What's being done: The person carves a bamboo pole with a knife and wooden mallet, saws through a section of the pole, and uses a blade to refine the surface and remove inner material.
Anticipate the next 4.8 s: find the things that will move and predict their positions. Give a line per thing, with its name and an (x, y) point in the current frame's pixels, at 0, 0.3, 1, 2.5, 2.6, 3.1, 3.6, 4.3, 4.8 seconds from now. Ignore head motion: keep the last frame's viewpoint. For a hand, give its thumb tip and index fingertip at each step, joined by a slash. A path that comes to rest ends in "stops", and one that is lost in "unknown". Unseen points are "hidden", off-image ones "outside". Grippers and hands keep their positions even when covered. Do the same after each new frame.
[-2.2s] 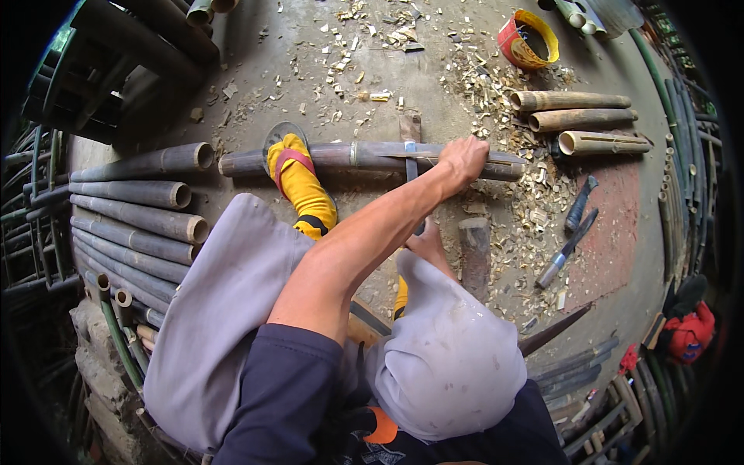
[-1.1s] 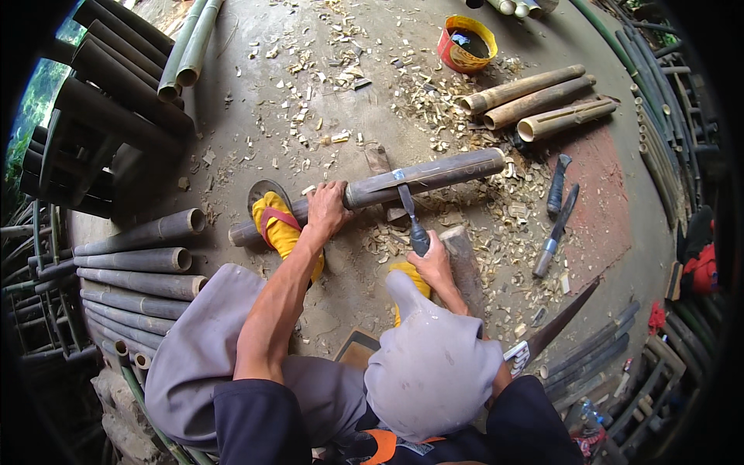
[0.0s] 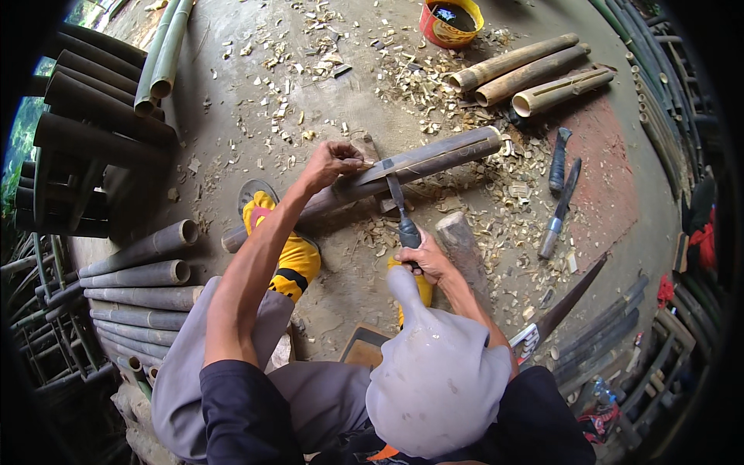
black-handled chisel: (402, 212) (405, 214) (404, 219) (398, 219) (399, 223) (399, 226) (402, 218) (388, 161) (378, 159)
wooden block mallet: (464, 250) (464, 250) (464, 250) (464, 250) (466, 253) (467, 251) (469, 251) (470, 198) (466, 185)
left hand: (361, 162)/(362, 160) (366, 162)/(367, 159) (374, 165)/(368, 152) (413, 228)/(416, 217) (412, 233)/(414, 223) (408, 239)/(410, 228) (411, 229)/(414, 214) (407, 163)/(397, 154) (396, 164)/(392, 152)
right hand: (397, 257)/(399, 231) (400, 259)/(401, 231) (397, 262)/(402, 242) (475, 257)/(501, 235) (472, 273)/(497, 248) (461, 282)/(491, 253) (463, 281)/(490, 255) (478, 255)/(507, 176) (465, 239)/(509, 164)

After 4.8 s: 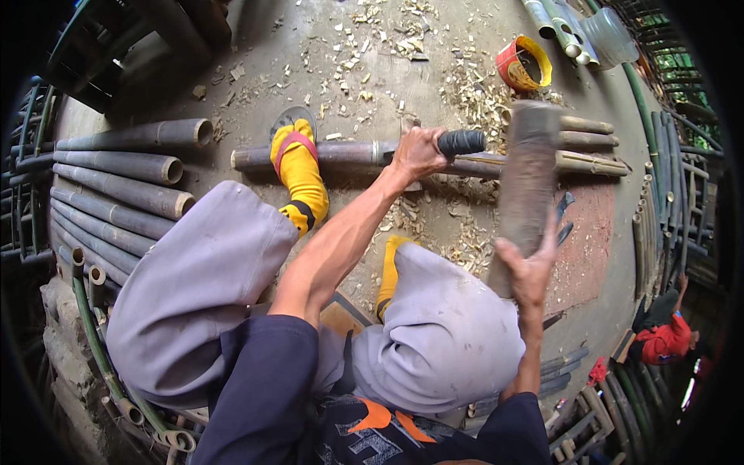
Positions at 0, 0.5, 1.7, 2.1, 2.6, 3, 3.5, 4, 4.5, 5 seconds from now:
dark bamboo pole: (374, 155) (374, 155) (374, 155) (374, 155) (374, 155) (374, 155) (374, 155) (374, 155) (374, 155) (401, 146)
black-handled chisel: (432, 145) (438, 147) (435, 144) (348, 82) (400, 108) (419, 108) (435, 126) (442, 128) (439, 119) (542, 287)
wooden block mallet: (525, 195) (531, 204) (515, 204) (461, 276) (458, 280) (512, 249) (582, 128) (502, 214) (455, 288) (455, 288)
left hand: (447, 156)/(446, 145) (452, 152)/(449, 142) (446, 156)/(448, 144) (367, 82)/(360, 75) (421, 116)/(413, 113) (438, 119)/(426, 113) (448, 129)/(445, 116) (453, 143)/(450, 130) (445, 135)/(442, 123) (463, 193)/(479, 166)
right hand: (500, 239)/(547, 199) (504, 238)/(548, 208) (480, 246)/(530, 215) (443, 310)/(477, 293) (435, 313)/(464, 298) (480, 280)/(523, 268) (563, 175)/(585, 142) (470, 250)/(515, 230) (467, 291)/(504, 274) (525, 292)/(522, 300)

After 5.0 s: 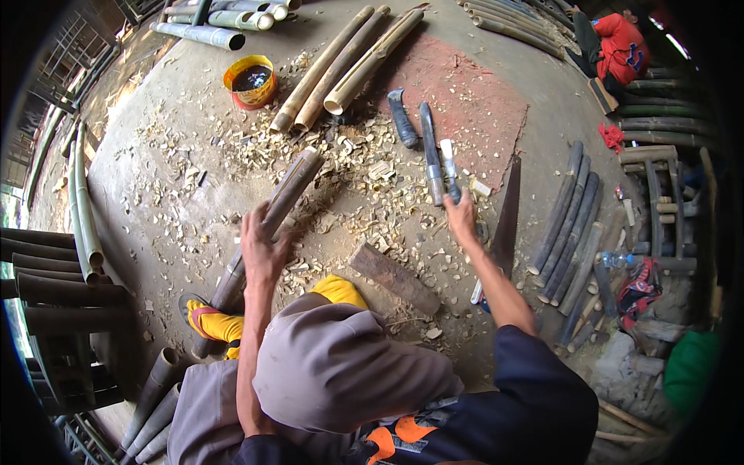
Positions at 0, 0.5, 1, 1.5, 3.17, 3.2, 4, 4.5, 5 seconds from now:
dark bamboo pole: (258, 236) (241, 253) (122, 223) (241, 262) (256, 281) stops
hand saw with white handle: (503, 238) (503, 238) (505, 233) (481, 258) (262, 227) (263, 226) (237, 221) (215, 217) (250, 235)
left hand: (282, 232)/(267, 206) (245, 278)/(223, 255) (122, 229)/(115, 212) (215, 275)/(221, 275) (294, 219)/(283, 219) (294, 218)/(283, 218) (298, 217)/(287, 222) (301, 236)/(286, 224) (297, 218)/(287, 217)
right hand: (446, 195)/(455, 200) (489, 223)/(499, 207) (490, 278)/(500, 261) (485, 298)/(490, 282) (377, 289)/(376, 264) (379, 291)/(378, 267) (364, 284)/(356, 262) (345, 262)/(340, 247) (384, 305)/(380, 280)

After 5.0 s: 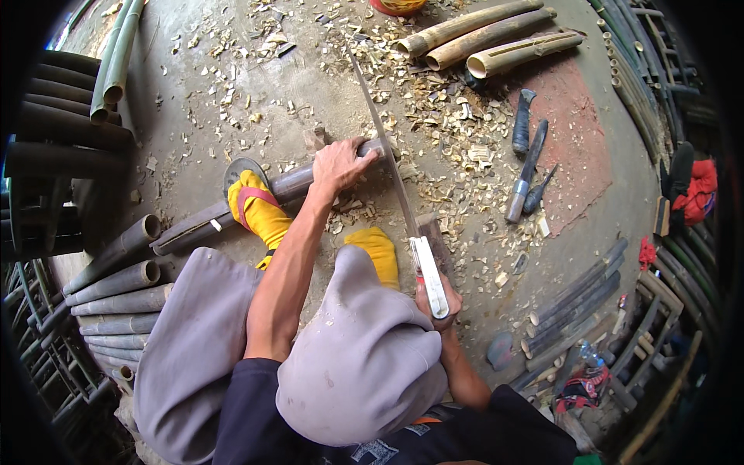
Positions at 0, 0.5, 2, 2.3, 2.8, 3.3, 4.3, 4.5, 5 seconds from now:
dark bamboo pole: (285, 187) (284, 189) (286, 186) (284, 185) (283, 184) (279, 184) (287, 101) (304, 142) (309, 167)
hand saw with white handle: (398, 186) (406, 215) (390, 154) (405, 206) (481, 227) (550, 312) (532, 284) stops
small pale bamboo wedge: (216, 224) (216, 224) (216, 224) (216, 224) (216, 224) (216, 224) outside (349, 105) (335, 140)
left hand: (378, 154)/(362, 144) (377, 152)/(360, 145) (363, 169)/(355, 148) (362, 167)/(356, 148) (361, 164)/(352, 144) (295, 180)/(292, 187) (317, 124)/(291, 100) (301, 175)/(288, 142) (289, 197)/(284, 168)
right hand: (421, 290)/(431, 265) (433, 321)/(442, 304) (408, 239)/(414, 222) (425, 308)/(435, 284) (467, 283)/(482, 262) (507, 327)/(524, 320) (511, 254)/(526, 244) (526, 212)/(538, 210) (521, 187)/(526, 187)

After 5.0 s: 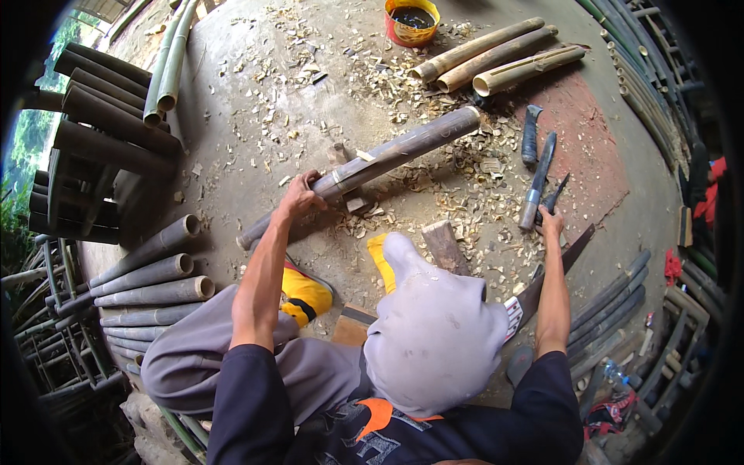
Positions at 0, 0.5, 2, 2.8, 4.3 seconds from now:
dark bamboo pole: (343, 179) (360, 175) (352, 179) (352, 181) (346, 185)
black-handled chisel: (552, 200) (470, 222) (345, 217) (346, 221) (296, 232)
small pale bamboo wedge: (365, 155) hidden (352, 146) stops
thin bamboo strip: hidden hidden (365, 168) (351, 175) (345, 180)
left hand: (324, 203)/(321, 179) (391, 157)/(383, 126) (422, 142)/(426, 143) (363, 171)/(363, 164) (366, 171)/(368, 169)
right hand: (540, 203)/(547, 203) (473, 252)/(479, 237) (367, 249)/(374, 228) (355, 241)/(360, 221) (327, 265)/(329, 259)

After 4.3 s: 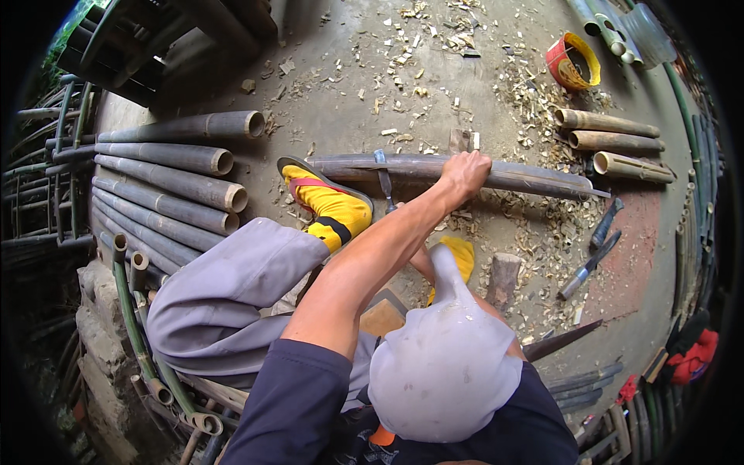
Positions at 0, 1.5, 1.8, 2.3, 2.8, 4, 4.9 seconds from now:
dark bamboo pole: (448, 171) (466, 164) (466, 164) (466, 164) (455, 165) (426, 131) (237, 264)
black-handled chisel: (388, 195) (583, 284) (594, 287) (602, 292) stops
long knife with metal handle: (591, 266) (591, 266) (591, 266) (591, 266) (591, 266) (598, 272) (618, 313)
thin bamboo strip: (448, 164) (226, 89) (159, 75) (402, 132) (532, 33) hidden hidden
left hand: (476, 170)/(477, 169) (209, 7)/(222, 4) (91, 24)/(108, 10) (423, 114)/(429, 121) (425, 159)/(406, 149) (400, 115)/(392, 110) (252, 314)/(204, 243)
right hand: (393, 239)/(392, 232) (558, 289)/(564, 293) (583, 296)/(595, 301) (484, 288)/(492, 264) (542, 125)/(553, 106) (582, 292)/(580, 290) (534, 392)/(552, 363)

